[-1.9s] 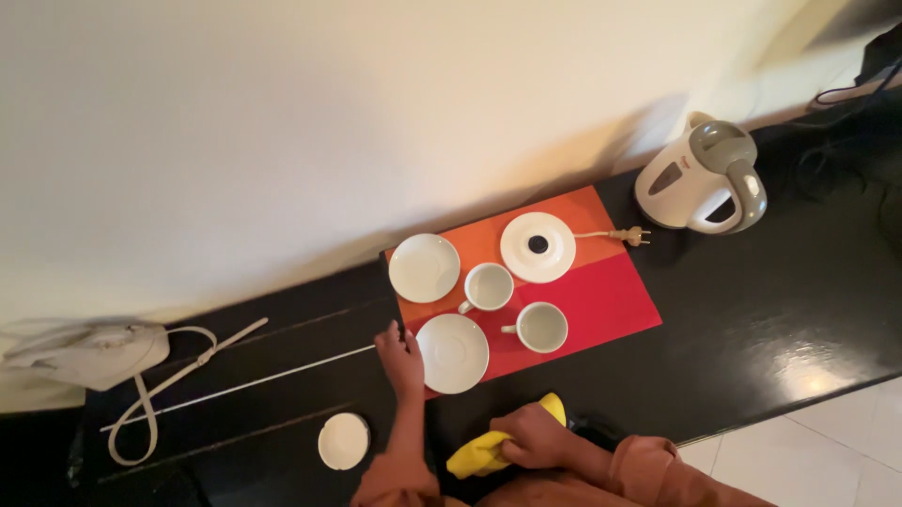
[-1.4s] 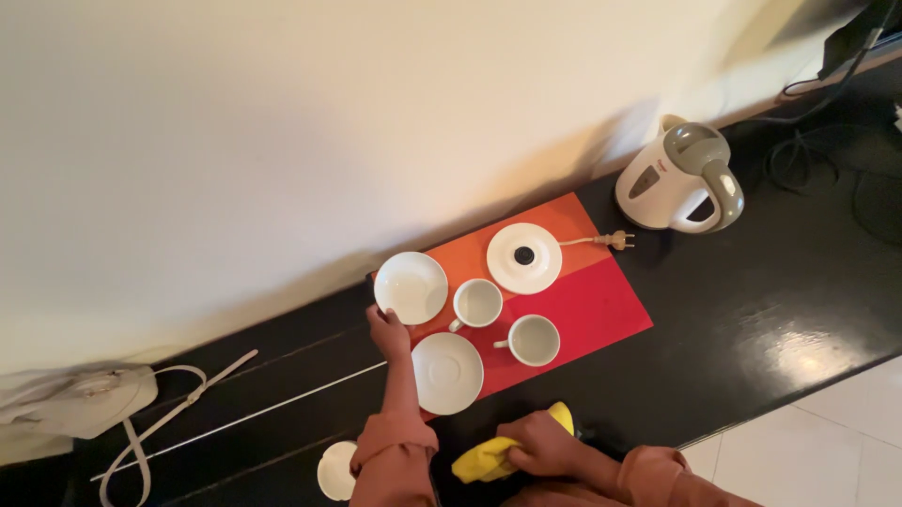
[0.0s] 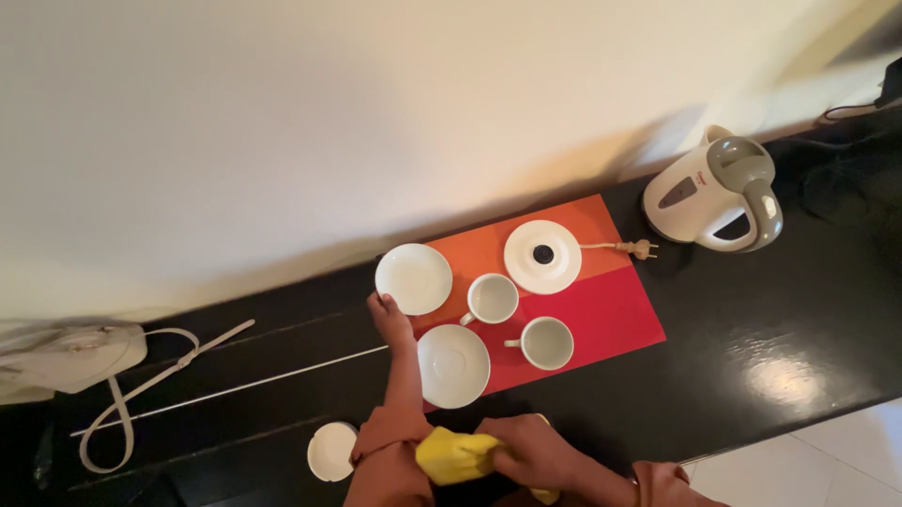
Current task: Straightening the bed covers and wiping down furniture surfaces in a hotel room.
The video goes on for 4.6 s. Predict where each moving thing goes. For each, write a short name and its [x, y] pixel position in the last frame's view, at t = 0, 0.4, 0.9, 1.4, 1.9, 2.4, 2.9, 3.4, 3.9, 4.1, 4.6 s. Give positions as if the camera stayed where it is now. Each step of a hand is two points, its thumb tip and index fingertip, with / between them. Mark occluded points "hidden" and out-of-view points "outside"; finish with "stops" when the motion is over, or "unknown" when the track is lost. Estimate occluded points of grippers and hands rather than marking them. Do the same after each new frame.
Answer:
yellow cleaning cloth: [459, 456] [545, 427] [554, 385] [538, 446] [501, 447] [551, 409] [545, 405] [552, 437] [513, 485] [518, 480] [517, 478]
white teacup: [545, 344] [545, 344] [559, 330] [510, 389] [489, 397] [548, 362] [545, 365] [537, 369] stops
white saucer: [413, 279] [416, 273] [434, 287] stops
left hand: [383, 291]/[381, 289] [397, 296]/[387, 294] [429, 294]/[415, 285] [490, 398]/[475, 356] [435, 405]/[428, 375] [407, 390]/[399, 377] [427, 387]/[417, 370] [421, 378]/[412, 365] [423, 374]/[415, 361] [426, 372]/[421, 360] [429, 369]/[426, 361]
right hand: [494, 458]/[480, 441] [536, 397]/[552, 383] [544, 357]/[571, 309] [518, 391]/[508, 375] [487, 425]/[498, 357] [539, 373]/[571, 329] [532, 370]/[569, 323] [545, 405]/[556, 388] [517, 482]/[508, 458] [521, 476]/[512, 452] [520, 475]/[512, 449]

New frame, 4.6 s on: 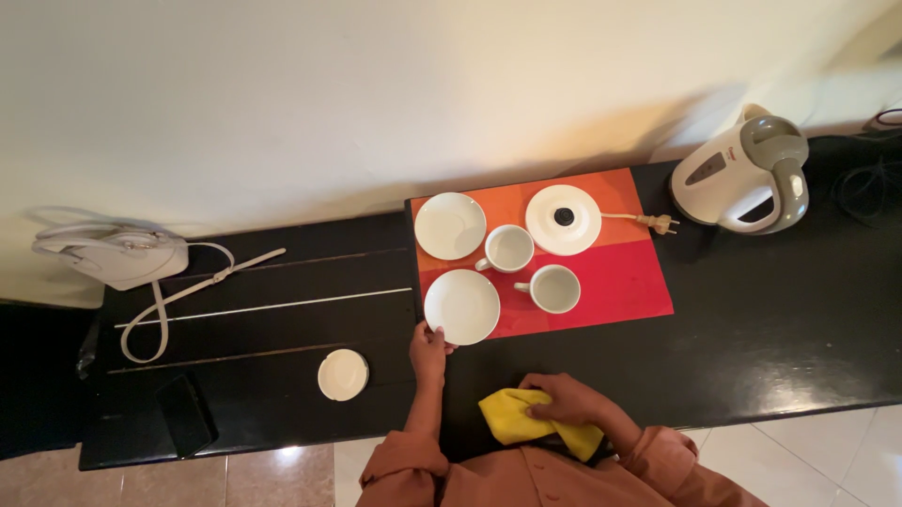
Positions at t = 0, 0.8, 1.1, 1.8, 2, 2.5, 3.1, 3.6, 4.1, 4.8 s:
yellow cleaning cloth: [527, 418] [520, 410] [547, 376] [543, 353] [520, 369] [493, 373] [519, 341] [520, 296] [499, 283] [496, 257]
white teacup: [554, 289] [554, 289] [554, 289] [539, 296] [499, 314] [469, 310] [454, 286] [471, 265] stops
white teacup: [507, 248] [507, 248] [507, 248] [507, 248] [507, 248] [507, 248] [507, 248] [499, 216] [467, 197] [444, 175]
left hand: [440, 327]/[437, 320] [429, 329]/[428, 321] [424, 335]/[423, 327] [465, 328]/[455, 306] [478, 324]/[470, 314] [451, 326]/[443, 320] [434, 309]/[424, 300] [469, 265]/[464, 259] [435, 262]/[437, 260] [413, 246]/[413, 241]
right hand: [529, 414]/[521, 393] [519, 401]/[514, 385] [530, 341]/[556, 306] [529, 320]/[547, 276] [499, 339]/[508, 281] [469, 346]/[479, 287] [498, 315]/[505, 266] [499, 272]/[507, 224] [472, 259]/[472, 209] [474, 239]/[467, 203]

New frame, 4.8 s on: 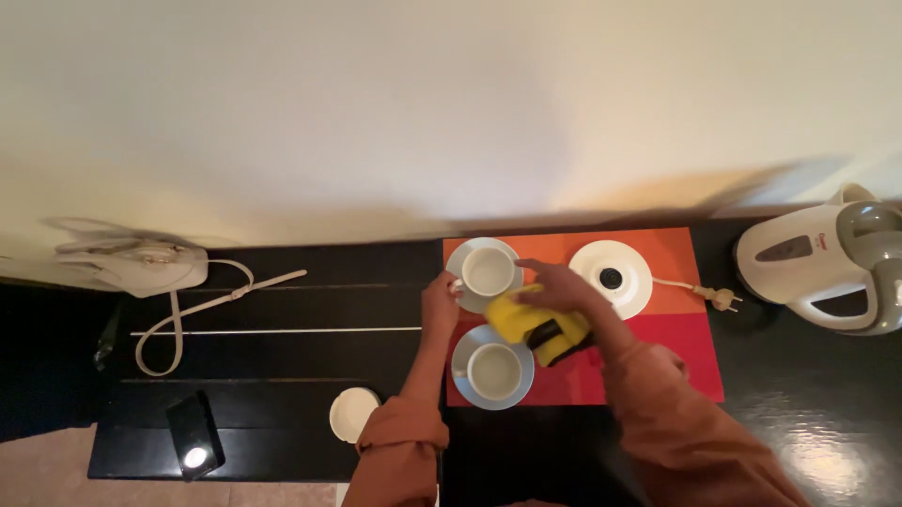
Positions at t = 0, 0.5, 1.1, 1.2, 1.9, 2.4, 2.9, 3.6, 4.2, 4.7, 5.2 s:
yellow cleaning cloth: [537, 324] [543, 313] [552, 339] [553, 347] [580, 303] [572, 345] [628, 326] [586, 261] [610, 305] [702, 257] [702, 257]
white teacup: [488, 272] [513, 83] stops
white and grey electric kettle: [823, 263] [823, 263] [823, 263] [823, 263] [823, 263] [823, 263] [823, 263] [823, 263] [823, 263] [630, 186] [554, 167]
left hand: [453, 286]/[454, 282] [472, 292]/[467, 275] [517, 311]/[520, 299] [519, 309]/[522, 299] [530, 338]/[521, 317] [558, 337]/[528, 305] [574, 323]/[569, 298] [537, 313]/[538, 300] [596, 251]/[583, 239] [578, 356]/[573, 350] [495, 380]/[489, 379]
right hand: [517, 300]/[517, 257] [538, 325]/[539, 291] [542, 352]/[541, 323] [541, 353]/[537, 327] [565, 328]/[561, 295] [559, 333]/[551, 316] [608, 337]/[604, 309] [544, 301]/[550, 268] [598, 291]/[602, 276] [632, 245]/[643, 236] [604, 178]/[587, 191]

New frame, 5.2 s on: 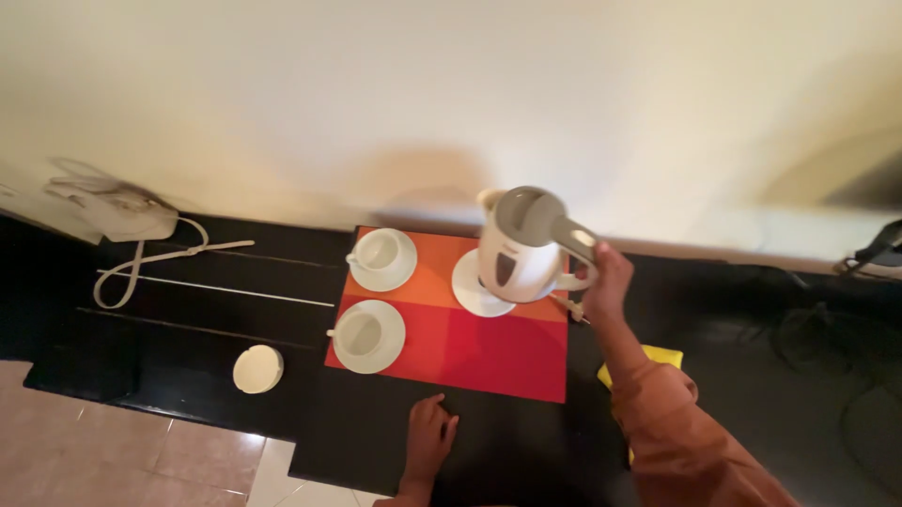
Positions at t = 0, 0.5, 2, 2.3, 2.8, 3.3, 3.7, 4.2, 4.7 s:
yellow cleaning cloth: [651, 361] [651, 361] [651, 361] [651, 361] [651, 361] [681, 467] outside [742, 463] outside
white and grey electric kettle: [524, 245] [505, 258] [519, 242] [523, 243] [540, 281] stops
left hand: [454, 416]/[448, 414] [468, 418]/[465, 390] [462, 397]/[465, 378] [460, 400]/[463, 380] [448, 406]/[452, 386] [465, 416]/[468, 396] [533, 425]/[540, 403] [542, 493]/[542, 467] outside
right hand: [604, 246]/[585, 254] [568, 253]/[555, 266] [574, 243]/[561, 252] [584, 245]/[566, 252] [603, 266]/[587, 259] [577, 374]/[600, 338] [596, 401]/[614, 364] [635, 333]/[646, 296] [525, 352]/[519, 318]

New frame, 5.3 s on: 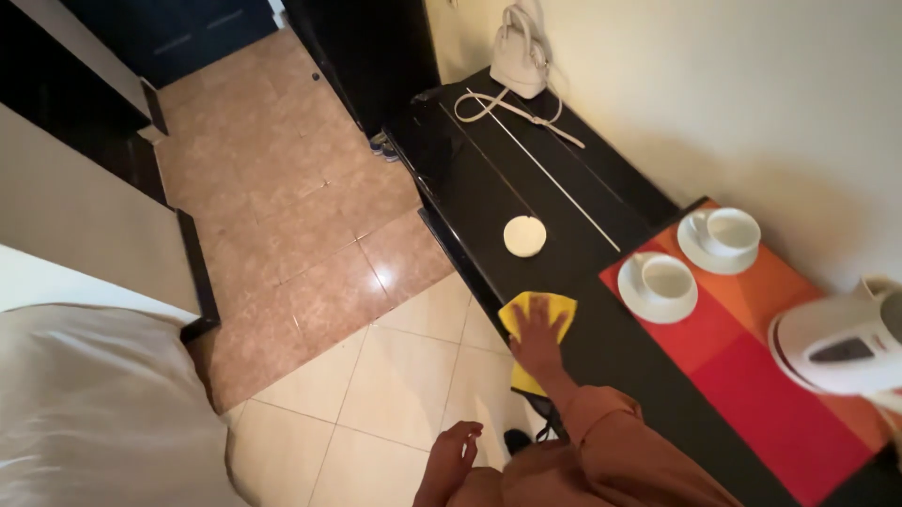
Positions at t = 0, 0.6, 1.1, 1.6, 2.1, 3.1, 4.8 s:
yellow cleaning cloth: [537, 335] [485, 236] [490, 240] [494, 242] [546, 226] [626, 245] [706, 264]
round white ashtray: [524, 235] [524, 235] [524, 235] [528, 246] [599, 218] [756, 346] outside
left hand: [471, 435]/[478, 423] [480, 259]/[481, 245] [495, 246]/[491, 242] [515, 241]/[522, 230] [564, 235]/[574, 227] [617, 243]/[612, 241] [556, 251]/[559, 255]
right hand: [512, 336]/[519, 302] [499, 233]/[496, 225] [534, 261]/[546, 268] [531, 266]/[548, 264] [608, 237]/[633, 236] [744, 377]/[754, 388] [663, 274]/[703, 285]

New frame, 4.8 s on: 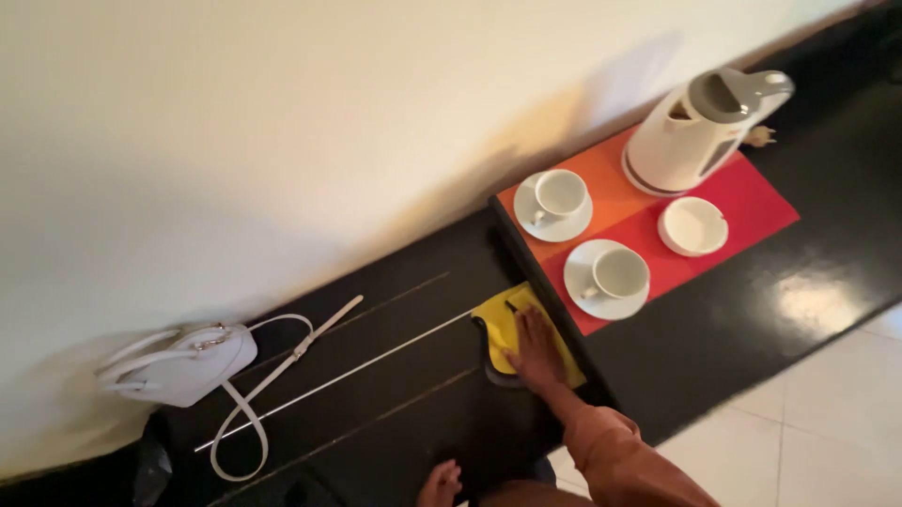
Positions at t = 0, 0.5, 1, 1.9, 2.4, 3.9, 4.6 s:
yellow cleaning cloth: [519, 335] [511, 265] [499, 226] [548, 333] [463, 345] [507, 455] [518, 409]
black smartphone: outside outside outside outside outside hidden [472, 432]
right hand: [504, 355]/[520, 316] [505, 275]/[509, 238] [489, 233]/[492, 199] [529, 340]/[534, 301] [452, 370]/[439, 338] [499, 474]/[486, 432] [495, 422]/[497, 383]

